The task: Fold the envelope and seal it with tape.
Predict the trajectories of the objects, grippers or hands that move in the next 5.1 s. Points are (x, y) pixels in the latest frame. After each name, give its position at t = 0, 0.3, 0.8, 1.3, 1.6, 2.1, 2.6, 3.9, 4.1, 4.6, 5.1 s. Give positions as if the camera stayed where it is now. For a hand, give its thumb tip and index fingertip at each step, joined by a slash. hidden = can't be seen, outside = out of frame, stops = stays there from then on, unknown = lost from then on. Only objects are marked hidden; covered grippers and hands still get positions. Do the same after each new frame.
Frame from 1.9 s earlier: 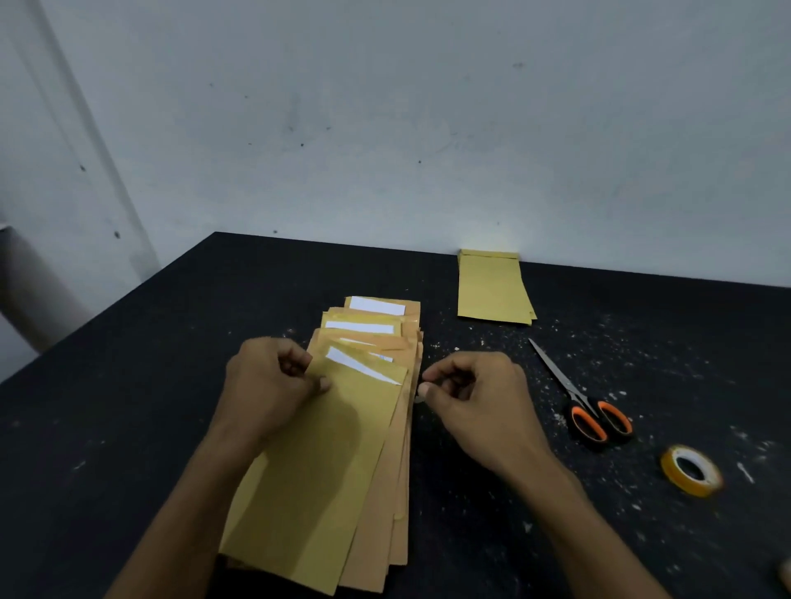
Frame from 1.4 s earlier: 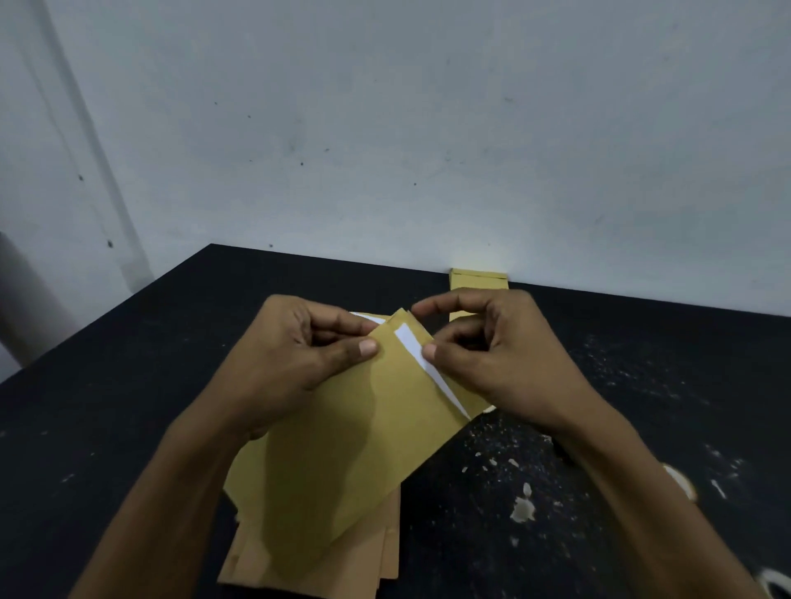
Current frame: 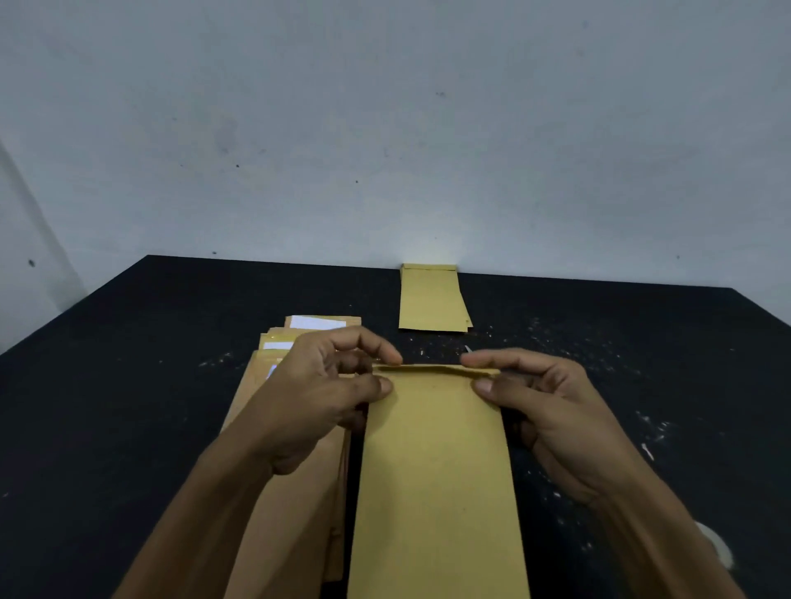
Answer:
yellow envelope: (438, 484) (482, 524) (472, 525) (467, 528) (466, 527) (467, 527) (471, 532) (473, 525) stops
small yellow tape roll: hidden (439, 390) (439, 390) (439, 390) (441, 386) (428, 387) (433, 399) (437, 357) (432, 365) (447, 382) (461, 436)
left hand: (383, 382)/(396, 367) (417, 444)/(429, 429) (433, 442)/(440, 420) (466, 362)/(435, 380) (453, 372)/(445, 381) (441, 375)/(440, 373) (435, 386)/(464, 374) (428, 323)/(349, 245) (424, 333)/(340, 248) (439, 359)/(360, 244) (452, 407)/(407, 282)
right hand: (476, 387)/(460, 367) (494, 439)/(486, 431) (477, 446)/(469, 423) (482, 457)/(472, 444) (483, 452)/(473, 442) (483, 452)/(470, 436) (477, 442)/(469, 407) (443, 380)/(425, 367) (432, 381)/(420, 386) (454, 385)/(432, 396) (509, 406)/(522, 393)

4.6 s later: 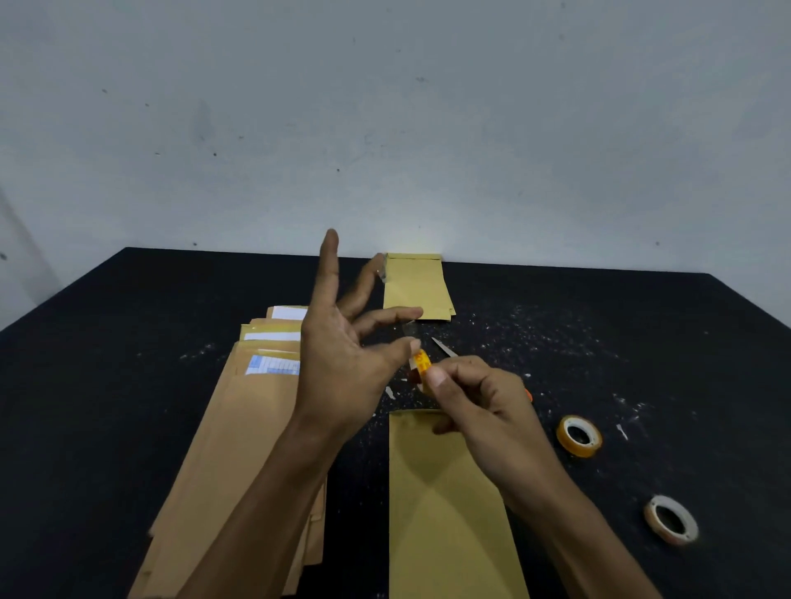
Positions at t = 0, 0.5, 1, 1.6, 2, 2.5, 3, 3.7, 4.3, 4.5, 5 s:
small yellow tape roll: (421, 367) (437, 420) (414, 404) (333, 410) (335, 435) (351, 401) (399, 399) (439, 367) (408, 364) stops
orange and black scissors: (447, 351) (485, 380) (468, 364) (443, 426) (443, 437) (476, 389) (486, 381) (483, 376) stops
strip of clear tape: hidden hidden hidden hidden hidden (362, 332) (403, 330) hidden hidden hidden (399, 322)
left hand: (415, 345)/(333, 231) (430, 392)/(384, 269) (406, 378)/(361, 259) (338, 382)/(340, 256) (346, 406)/(367, 283) (352, 374)/(338, 247) (395, 374)/(371, 248) (430, 361)/(386, 264) (420, 360)/(400, 366) (420, 358)/(398, 361) (367, 286)/(379, 260)
right hand: (429, 369)/(409, 381) (488, 390)/(501, 377) (468, 381)/(456, 359) (456, 448)/(431, 429) (458, 467)/(433, 440) (470, 415)/(479, 400) (482, 397)/(498, 377) (445, 336)/(436, 335) (422, 355)/(419, 360) (417, 356)/(422, 351) (428, 339)/(428, 341)

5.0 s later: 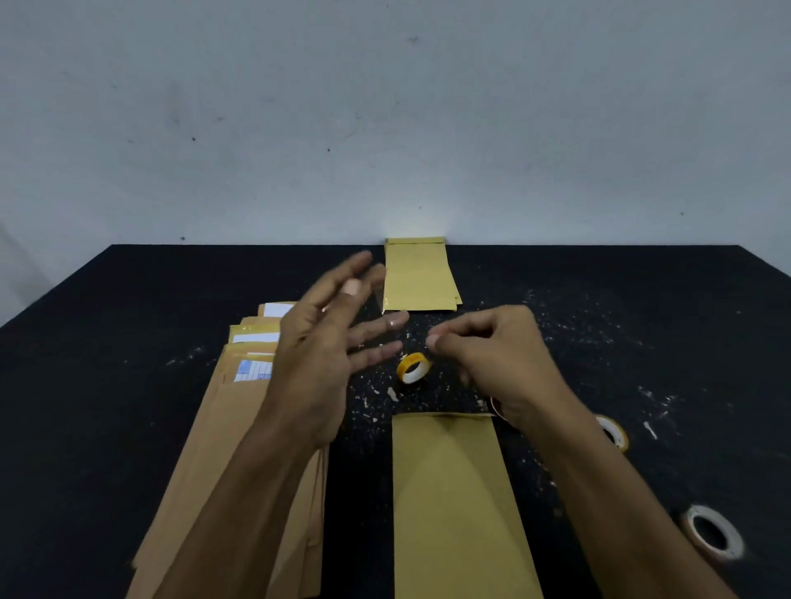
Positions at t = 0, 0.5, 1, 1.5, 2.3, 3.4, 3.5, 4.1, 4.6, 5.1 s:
yellow envelope: (461, 510) (461, 510) (461, 510) (461, 510) (461, 510) (463, 528) (464, 530) (464, 531) (465, 528) (472, 534)
strip of clear tape: (395, 322) (416, 343) (433, 343) (437, 335) (427, 391) (435, 427) (436, 429) (434, 434) (437, 436) (446, 437)
left hand: (357, 283)/(370, 252) (367, 320)/(384, 274) (397, 337)/(406, 277) (377, 377)/(384, 328) (402, 388)/(406, 407) (426, 412)/(411, 434) (427, 415)/(412, 439) (418, 420)/(392, 434) (412, 422)/(396, 433) (404, 416)/(397, 424)
right hand: (431, 337)/(431, 340) (425, 349)/(430, 362) (449, 349)/(441, 358) (487, 332)/(487, 348) (475, 387)/(472, 398) (443, 410)/(469, 424) (443, 414)/(470, 430) (445, 418)/(472, 430) (461, 427)/(473, 439) (492, 427)/(497, 422)

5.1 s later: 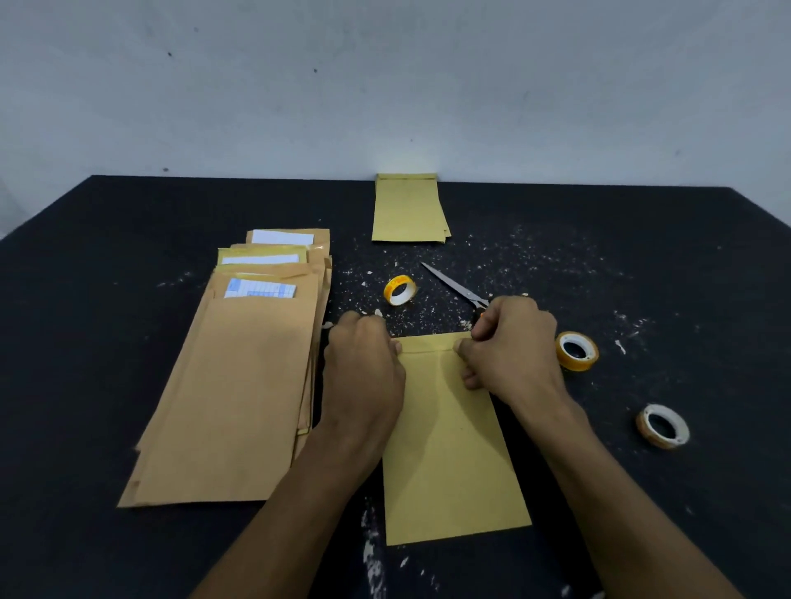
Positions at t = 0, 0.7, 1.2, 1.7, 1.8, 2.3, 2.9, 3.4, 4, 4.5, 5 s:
yellow envelope: (449, 426) (428, 426) stops
brown envelope: (231, 380) (246, 389) (251, 356) (285, 345) (289, 344) (325, 339) (296, 320) (308, 272) (310, 231) (325, 227) (351, 234)
blue and white printed slip: (260, 289) (264, 292) (328, 261) (363, 273) (369, 271) (371, 254) (390, 245) (412, 219) (337, 259) hidden hidden
left hand: (389, 330)/(383, 337) (265, 340)/(207, 329) (239, 277)/(242, 258) (270, 270)/(280, 250) (277, 267)/(287, 248) (346, 285)/(334, 215) (322, 240)/(331, 199) (308, 272)/(291, 185) (221, 140)/(342, 191) (244, 147)/(334, 189) (290, 151)/(365, 194)
right hand: (473, 343)/(478, 336) (377, 327)/(389, 327) (351, 242)/(354, 205) (359, 256)/(357, 191) (361, 262)/(348, 208) (374, 268)/(374, 205) (347, 303)/(379, 272) (360, 243)/(395, 263) (336, 241)/(320, 224) (316, 280)/(311, 233) (340, 258)/(316, 242)

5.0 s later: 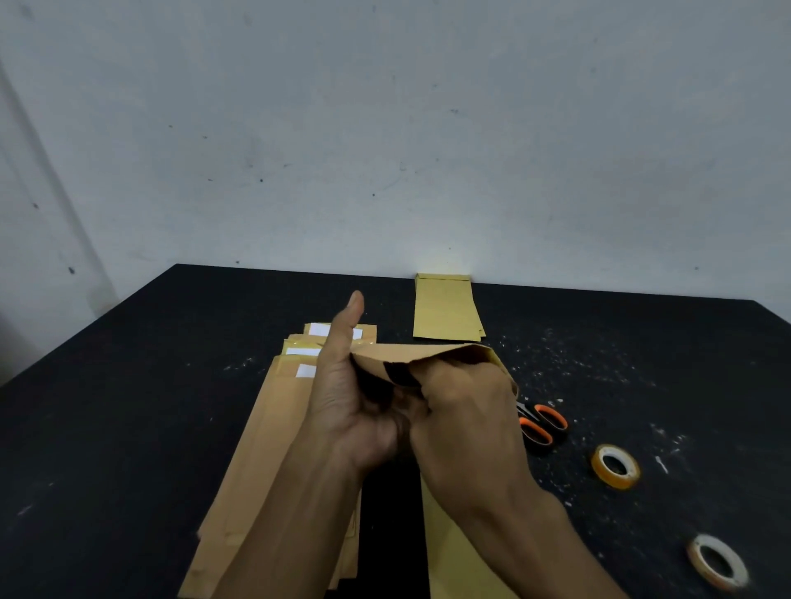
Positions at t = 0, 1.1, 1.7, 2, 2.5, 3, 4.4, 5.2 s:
yellow envelope: (460, 556) (460, 556) (460, 556) (460, 556) (460, 556) (460, 556) (460, 556) (494, 531)
brown envelope: (418, 357) (448, 416) (449, 473) (469, 530) (475, 522) (453, 492) (337, 486) (310, 482)
left hand: (375, 290)/(425, 316) (428, 360)/(429, 342) (408, 357)/(429, 360) (404, 416)/(420, 441) (421, 419)/(428, 410) (434, 390)/(425, 357) (339, 375)/(360, 367) (306, 384)/(325, 370)
right hand: (411, 379)/(387, 360) (535, 322)/(519, 295) (506, 375)/(494, 370) (478, 433)/(475, 436) (477, 428)/(478, 415) (464, 386)/(472, 355) (466, 381)/(463, 378) (459, 473)/(452, 413)

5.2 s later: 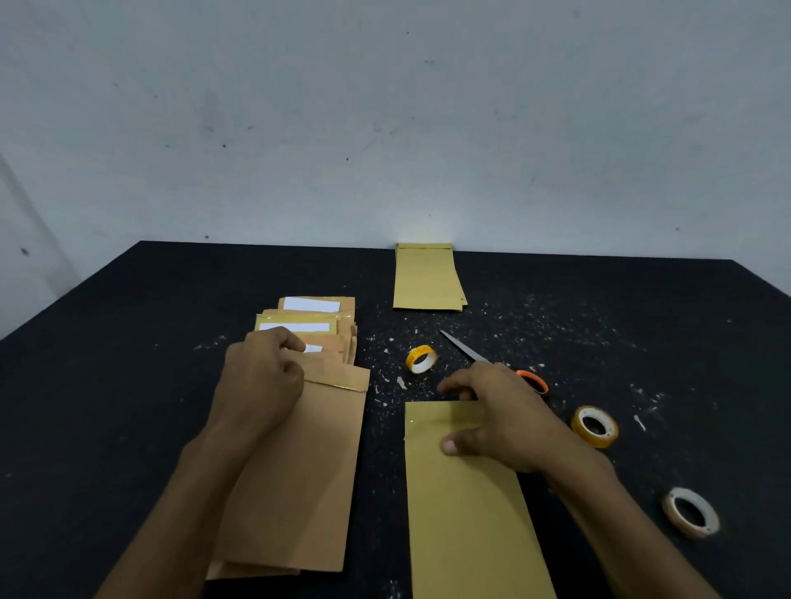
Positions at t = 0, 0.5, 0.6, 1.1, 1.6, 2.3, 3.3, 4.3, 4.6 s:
yellow envelope: (472, 497) (444, 454) (432, 424) (433, 333) (425, 269) stops
brown envelope: (297, 457) (308, 474) (308, 474) (308, 474) (308, 474) (308, 474) (421, 465) (441, 497) (432, 495)
left hand: (280, 359)/(300, 344) (381, 333)/(386, 342) (416, 349)/(422, 351) (417, 306)/(414, 304) (421, 264)/(401, 258) (387, 252)/(375, 247) (351, 369)/(350, 365) (443, 347)/(425, 356) (437, 342)/(434, 346)
right hand: (440, 441)/(433, 382) (456, 355)/(434, 342) (451, 338)/(431, 326) (475, 299)/(487, 281) (433, 261)/(447, 248) (416, 273)/(418, 260) (430, 350)/(429, 322) (477, 392)/(462, 390) (479, 393)/(462, 389)

